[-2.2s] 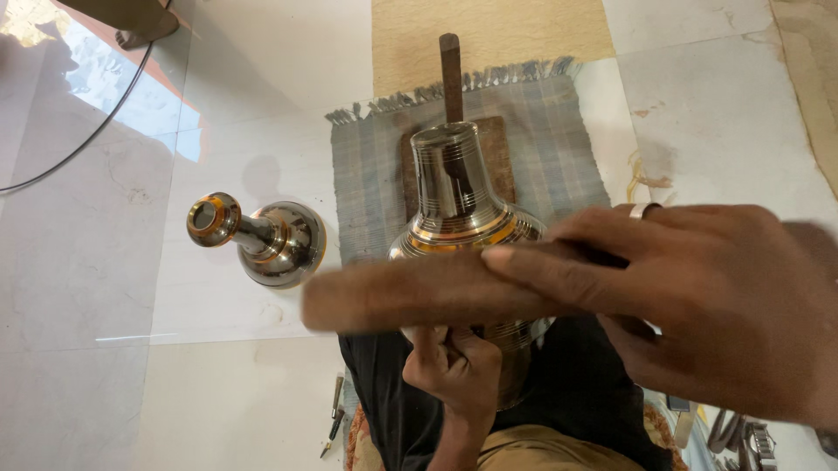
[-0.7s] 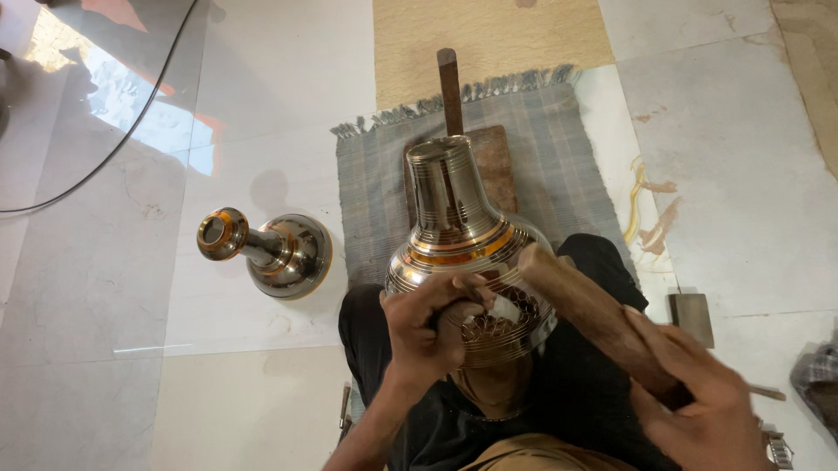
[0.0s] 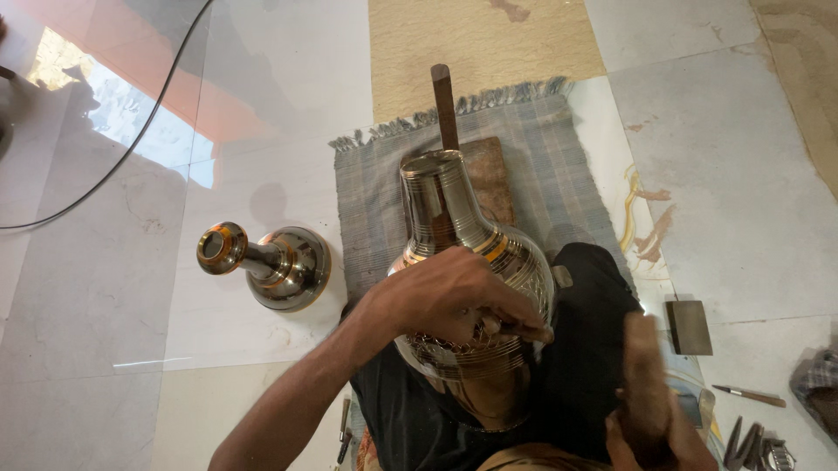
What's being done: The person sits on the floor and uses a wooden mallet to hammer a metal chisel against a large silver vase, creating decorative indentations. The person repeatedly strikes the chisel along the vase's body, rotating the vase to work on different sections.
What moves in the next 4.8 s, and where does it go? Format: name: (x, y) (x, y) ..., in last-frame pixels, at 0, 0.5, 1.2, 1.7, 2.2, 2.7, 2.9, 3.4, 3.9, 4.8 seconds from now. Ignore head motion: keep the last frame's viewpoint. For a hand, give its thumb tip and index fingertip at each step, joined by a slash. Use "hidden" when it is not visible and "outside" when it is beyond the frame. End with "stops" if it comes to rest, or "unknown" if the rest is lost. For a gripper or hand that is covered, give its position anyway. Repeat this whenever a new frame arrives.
wooden mallet: (644, 390) (607, 361) (589, 265) (542, 261) (555, 253) (573, 309) (606, 321) (607, 263) (522, 224) (595, 260)
short dark metal chisel: (534, 335) (516, 312) (449, 303) (443, 304) (450, 308) (473, 277) (491, 277) (478, 279) (433, 292) (466, 299)
left hand: (482, 323)/(539, 324) (475, 323)/(523, 313) (442, 312)/(446, 283) (438, 315)/(443, 301) (444, 308)/(456, 299) (453, 295)/(475, 265) (469, 295)/(497, 270) (453, 293)/(478, 270) (432, 316)/(428, 278) (450, 297)/(464, 291)
right hand: (622, 424)/(640, 379) (632, 413)/(652, 345) (633, 300)/(531, 240) (567, 288)/(460, 239) (563, 283)/(452, 242) (606, 357)/(584, 284) (614, 386)/(618, 314) (639, 299)/(610, 225) (569, 255)/(458, 227) (611, 296)/(550, 223)

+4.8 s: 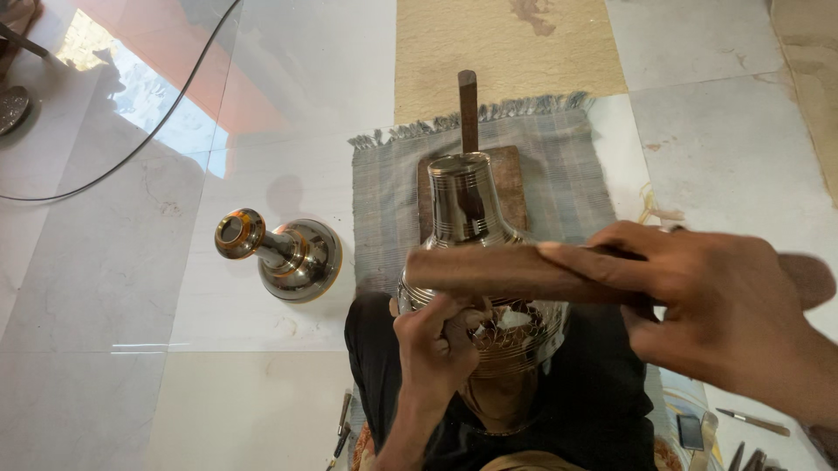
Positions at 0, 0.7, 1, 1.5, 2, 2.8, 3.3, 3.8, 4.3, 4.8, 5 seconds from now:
wooden mallet: (609, 275) (617, 328) (619, 292) (590, 252) (596, 386) (618, 292) (582, 413) (672, 399) (569, 384) (583, 355) (591, 333)
large engraved silver vase: (487, 301) (487, 301) (487, 301) (487, 301) (487, 301) (487, 301) (487, 301) (487, 301) (471, 310) (480, 315) (463, 317)
short dark metal chisel: (478, 305) (485, 294) (484, 304) (466, 309) (347, 332) (363, 360) (357, 360) (376, 293) (400, 204) (413, 198) (407, 187)
left hand: (463, 302)/(477, 297) (464, 305)/(486, 278) (459, 313)/(488, 281) (454, 323)/(460, 286) (369, 333)/(353, 323) (375, 358)/(357, 350) (373, 361)/(363, 354) unknown
right hand: (622, 310)/(566, 235) (640, 384)/(643, 317) (654, 333)/(618, 253) (611, 288)/(503, 237) (622, 403)/(599, 361) (612, 330)/(539, 305) (620, 429)/(599, 388) (656, 451)/(684, 390) (583, 409)/(561, 349) (593, 404)/(592, 348) (597, 371)/(580, 332)

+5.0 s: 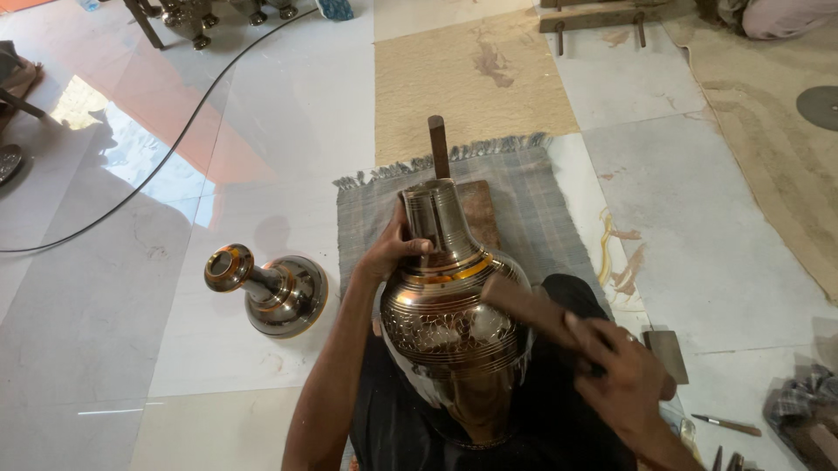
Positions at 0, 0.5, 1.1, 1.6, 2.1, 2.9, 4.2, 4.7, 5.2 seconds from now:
wooden mallet: (570, 332) (552, 347) (561, 321) (562, 315) (561, 377) (591, 350) (567, 346) (571, 330) (543, 309)
short dark metal chisel: (401, 204) (395, 186) (402, 189) (399, 186) (410, 189) (409, 186) hidden (396, 174) (412, 172)
left hand: (431, 249)/(422, 191) (471, 227)/(409, 196) (450, 229)/(418, 183) (472, 223)/(410, 190) (455, 232)/(442, 189) (463, 226)/(428, 180) (443, 215)/(442, 184) (466, 197)/(413, 185) (453, 204)/(443, 177)
right hand: (578, 371)/(559, 330) (578, 366)/(567, 320) (577, 354)/(567, 300) (577, 367)/(564, 323) (577, 379)/(563, 339) (586, 369)/(542, 328) (578, 349)/(527, 322) (578, 352)/(551, 313) (531, 328)/(471, 308)

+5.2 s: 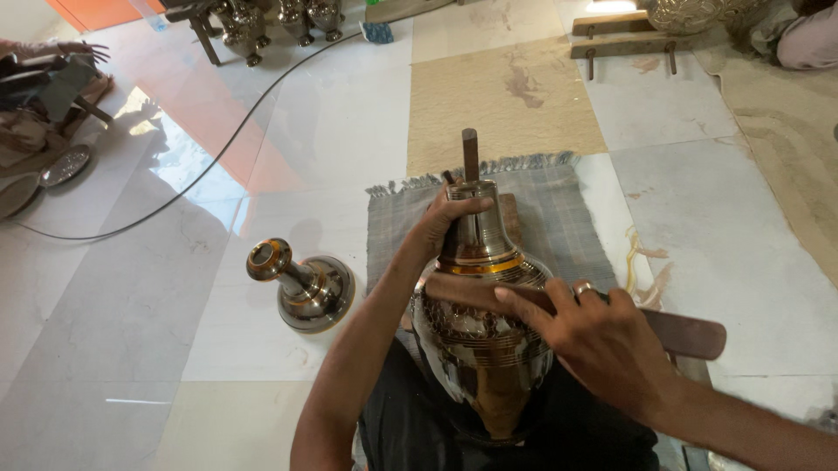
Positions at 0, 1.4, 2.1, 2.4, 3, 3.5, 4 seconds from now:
wooden mallet: (574, 314) (600, 377) (562, 367) (619, 354) (624, 358) (633, 344) (633, 369)
large engraved silver vase: (482, 314) (508, 296) stops
short dark metal chisel: (448, 179) (565, 294) (607, 302) (561, 296) (431, 367) outside outside
pointed metal chisel: hidden (355, 468) (355, 468) (355, 468) (355, 468) outside outside
left hand: (487, 210)/(477, 186) (548, 331)/(556, 288) (546, 334)/(533, 305) (548, 336)/(544, 306) (443, 380)/(432, 365) outside outside
right hand: (561, 332)/(501, 308) (602, 441)/(622, 379) (578, 426)/(591, 365) (621, 405)/(635, 351) (615, 406)/(636, 350) (624, 409)/(637, 340) (629, 427)/(652, 370)

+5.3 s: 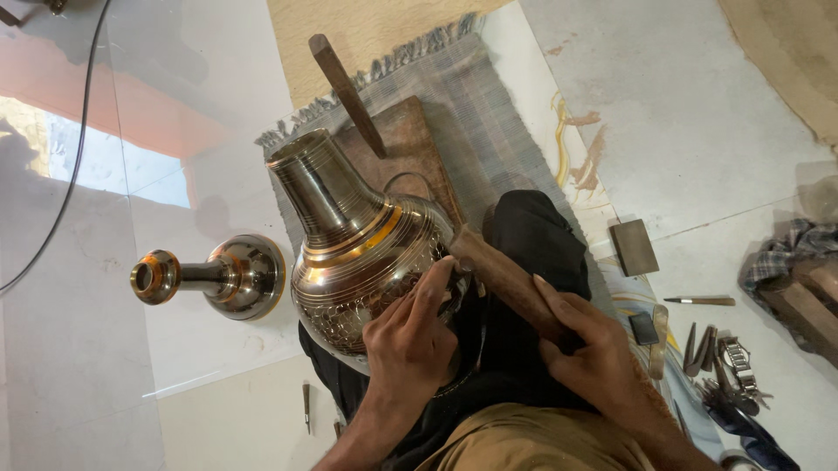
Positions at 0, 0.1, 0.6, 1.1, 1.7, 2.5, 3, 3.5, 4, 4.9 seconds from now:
wooden mallet: (524, 294) (523, 291) (588, 260) (571, 284) (571, 286) (567, 289) (603, 286) (603, 300) (597, 301) (631, 302)
pointed metal chisel: (458, 266) (458, 264) (455, 266) (439, 278) (448, 275) (453, 275) (454, 283) (464, 288) (462, 291) (459, 298)
left hand: (430, 318)/(442, 258) (429, 319)/(439, 256) (423, 315)/(435, 259) (424, 313)/(433, 269) (424, 322)/(431, 268) (426, 323)/(437, 269) (426, 326)/(434, 272) (425, 328)/(440, 279) (427, 320)/(439, 284) (420, 323)/(437, 287)
right hand: (545, 344)/(539, 276) (553, 342)/(543, 270) (604, 309)/(594, 241) (602, 323)/(590, 252) (604, 333)/(585, 254) (607, 332)/(595, 263) (606, 336)/(612, 265) (607, 339)/(611, 274) (612, 341)/(615, 278) (621, 337)/(625, 287)

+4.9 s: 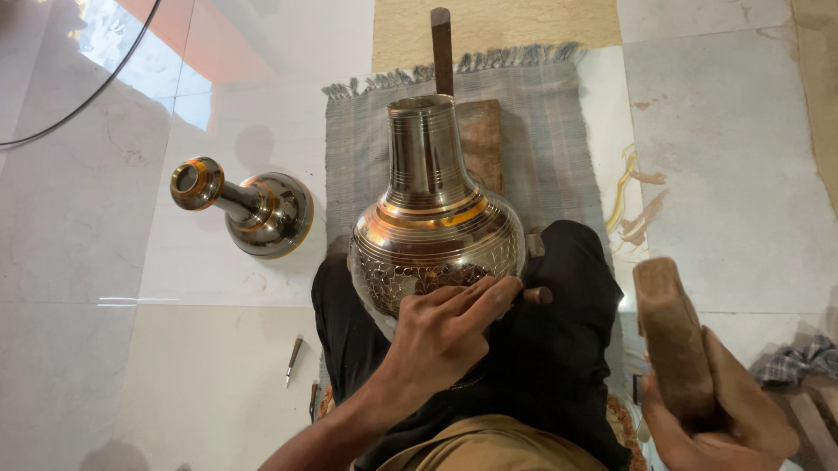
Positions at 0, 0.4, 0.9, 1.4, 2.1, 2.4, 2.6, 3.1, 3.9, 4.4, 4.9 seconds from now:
wooden mallet: (678, 351) (623, 333) (630, 324) (665, 322) (675, 333) (649, 325) (673, 326) (642, 317) (648, 309) (693, 306) (711, 314)
pointed metal chisel: (530, 294) (521, 283) (519, 284) (518, 287) (515, 286) (515, 283) (511, 283) (503, 284) (514, 284) (508, 288) (513, 294)
left hand: (473, 308)/(510, 278) (473, 301)/(508, 276) (470, 296)/(503, 269) (466, 291)/(502, 269) (461, 287)/(496, 266) (456, 291)/(495, 266) (458, 291)/(490, 266) (455, 286)/(484, 265) (461, 290)/(494, 271) (459, 295)/(488, 274) (456, 299)/(489, 278)
right hand: (656, 381)/(679, 335) (653, 384)/(665, 322) (652, 376)/(668, 316) (653, 360)/(679, 298) (650, 361)/(682, 301) (646, 367)/(670, 303) (636, 359)/(655, 300) (647, 361)/(665, 295) (658, 359)/(679, 296) (665, 358)/(681, 298) (678, 361)/(686, 301)

